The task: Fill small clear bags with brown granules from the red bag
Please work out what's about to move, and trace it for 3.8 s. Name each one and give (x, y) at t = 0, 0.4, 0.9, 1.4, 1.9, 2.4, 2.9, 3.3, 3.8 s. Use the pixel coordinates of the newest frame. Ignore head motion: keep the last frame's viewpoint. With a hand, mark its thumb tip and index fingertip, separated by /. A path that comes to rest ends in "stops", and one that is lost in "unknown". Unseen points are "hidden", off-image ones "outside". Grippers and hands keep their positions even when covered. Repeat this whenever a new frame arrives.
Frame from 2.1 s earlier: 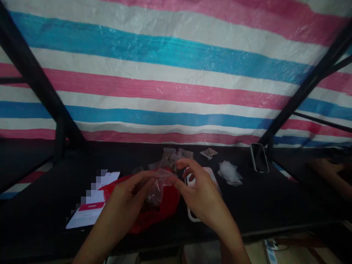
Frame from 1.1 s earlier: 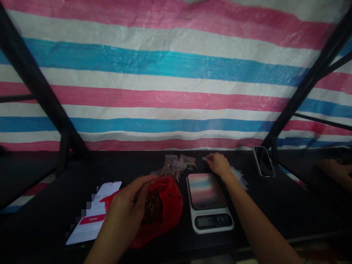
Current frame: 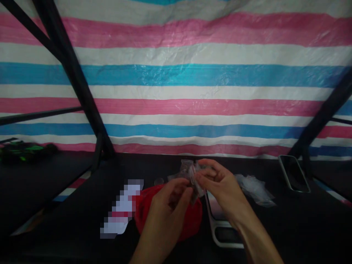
small clear zip bag: (195, 181) (184, 189) (174, 180) (170, 191) (166, 194) (172, 202) (171, 202) (177, 201) (179, 203)
left hand: (191, 186)/(192, 183) (188, 192)/(186, 202) (166, 177)/(167, 184) (147, 184)/(151, 175) (160, 187)/(167, 187) (168, 194)/(178, 194) (166, 191)/(175, 191) (174, 192)/(184, 192) (173, 194)/(180, 198)
right hand: (194, 175)/(197, 163) (177, 188)/(187, 175) (182, 179)/(183, 174) (177, 189)/(176, 184) (179, 206)/(174, 185) (205, 198)/(191, 201) (200, 193)/(189, 195) (203, 201)/(188, 200) (201, 202)/(190, 192)

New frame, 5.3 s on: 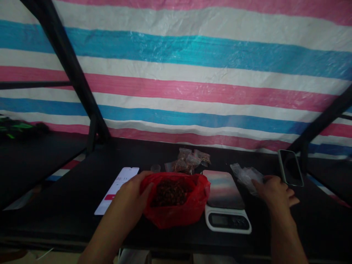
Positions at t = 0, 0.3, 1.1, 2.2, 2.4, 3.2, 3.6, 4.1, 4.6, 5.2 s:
small clear zip bag: (251, 178) (244, 177) hidden hidden hidden hidden hidden hidden hidden hidden
small clear zip bag: (202, 158) (202, 158) (195, 155) (177, 169) (178, 171) (178, 175) (176, 175) (175, 180) (247, 169) (241, 175)
left hand: (152, 180)/(157, 177) (152, 178)/(158, 176) (166, 175)/(170, 172) (173, 170)/(172, 181) (168, 175)/(172, 181) (153, 169)/(158, 167) (161, 173)/(164, 166) (162, 177)/(169, 178) (157, 173)/(162, 171) (158, 172)/(164, 171)
right hand: (256, 176)/(265, 177) (249, 171)/(244, 168) (194, 155)/(194, 160) (186, 163)/(187, 157) (184, 166)/(188, 156) (185, 169)/(181, 165) (182, 170)/(178, 167) (181, 171)/(177, 169) (254, 166)/(258, 163) (244, 161)/(241, 157)

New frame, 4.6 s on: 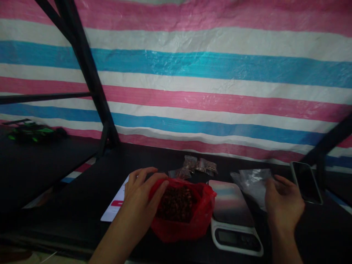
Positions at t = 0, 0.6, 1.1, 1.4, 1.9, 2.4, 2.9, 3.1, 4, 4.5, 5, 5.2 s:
small clear zip bag: (255, 181) (250, 187) hidden hidden hidden hidden hidden hidden hidden hidden hidden hidden
small clear zip bag: (207, 166) (207, 166) (199, 168) (202, 163) (162, 197) (179, 197) (181, 197) (181, 194) (187, 183) (190, 185) (188, 194) (189, 194)
left hand: (163, 182)/(167, 179) (164, 181)/(170, 180) (180, 194)/(191, 195) (180, 191)/(190, 191) (189, 179)/(184, 191) (192, 182)/(184, 195) (190, 187)/(185, 195) (189, 186)/(185, 195) (191, 186)/(193, 194) (191, 182)/(190, 191) (193, 188)/(183, 199) (193, 187)/(185, 200)
right hand: (264, 178)/(268, 175) (252, 172)/(249, 168) (206, 171)/(205, 165) (211, 163)/(210, 165) (195, 192)/(187, 191) (183, 199)/(181, 195) (186, 194)/(182, 195) (185, 193)/(184, 197) (191, 184)/(184, 186) (191, 188)/(184, 188) (187, 197)/(181, 200) (189, 193)/(186, 201)

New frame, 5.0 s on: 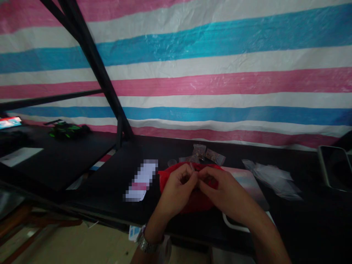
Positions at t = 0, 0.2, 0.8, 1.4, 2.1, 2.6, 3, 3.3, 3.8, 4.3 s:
small clear zip bag: (194, 172) (195, 171) (195, 170) (195, 168) (193, 168) (199, 170) (195, 169) (257, 162) (264, 172) hidden
left hand: (202, 172)/(193, 182) (202, 171)/(195, 182) (194, 173)/(188, 180) (183, 170)/(185, 173) (189, 169)/(197, 166) (192, 170)/(200, 166) (190, 167)/(197, 166) (183, 163)/(186, 161) (187, 165)/(190, 165) (185, 172)/(192, 172)
right hand: (196, 180)/(191, 183) (199, 177)/(195, 183) (208, 162)/(210, 170) (204, 162)/(206, 155) (201, 165)/(196, 157) (206, 162)/(202, 158) (205, 165)/(202, 163) (264, 160)/(271, 156) (262, 172)/(259, 171) (216, 156)/(213, 157)

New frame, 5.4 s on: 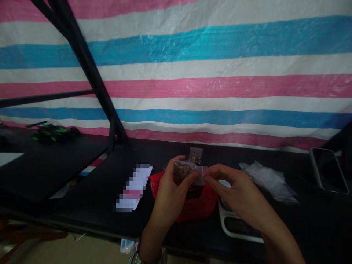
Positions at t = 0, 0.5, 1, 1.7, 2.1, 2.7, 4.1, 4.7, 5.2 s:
small clear zip bag: (190, 173) (206, 169) (197, 166) (193, 168) (189, 170) (186, 170) (258, 171) hidden hidden
small clear zip bag: (186, 163) (186, 163) (186, 163) (186, 163) (186, 163) (186, 163) (186, 163) (181, 163) (189, 150)
left hand: (195, 171)/(183, 157) (209, 177)/(204, 181) (191, 174)/(195, 183) (184, 170)/(189, 164) (183, 169)/(192, 165) (181, 167)/(191, 163) (172, 167)/(177, 166) (166, 170)/(176, 170) (174, 165)/(176, 160)
right hand: (204, 175)/(200, 177) (203, 182)/(205, 186) (205, 171)/(206, 178) (194, 167)/(194, 160) (198, 166)/(193, 153) (190, 174)/(186, 158) (256, 173)/(253, 173) (186, 165)/(184, 169) (222, 151)/(206, 151)

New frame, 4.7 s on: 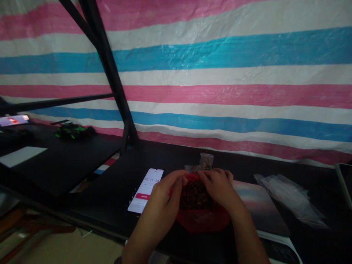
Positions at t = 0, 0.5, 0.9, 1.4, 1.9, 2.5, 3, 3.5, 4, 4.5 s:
small clear zip bag: (194, 169) (210, 158) (204, 178) (212, 185) (218, 184) (212, 182) (203, 178) (207, 181) (211, 180) (212, 181)
left hand: (183, 176)/(191, 176) (191, 172)/(190, 166) (201, 171)/(198, 183) (215, 179)/(203, 191) (211, 182)/(205, 195) (200, 182)/(194, 184) (201, 182)/(202, 171) (195, 177)/(200, 169) (197, 177)/(205, 174) (199, 178)/(207, 173)
right hand: (199, 171)/(195, 175) (246, 162)/(225, 160) (226, 173)/(219, 169) (205, 188)/(203, 186) (215, 177)/(218, 184) (210, 170)/(207, 166) (203, 175)/(201, 165) (209, 177)/(206, 176) (209, 182)/(202, 175) (209, 181)/(200, 175)

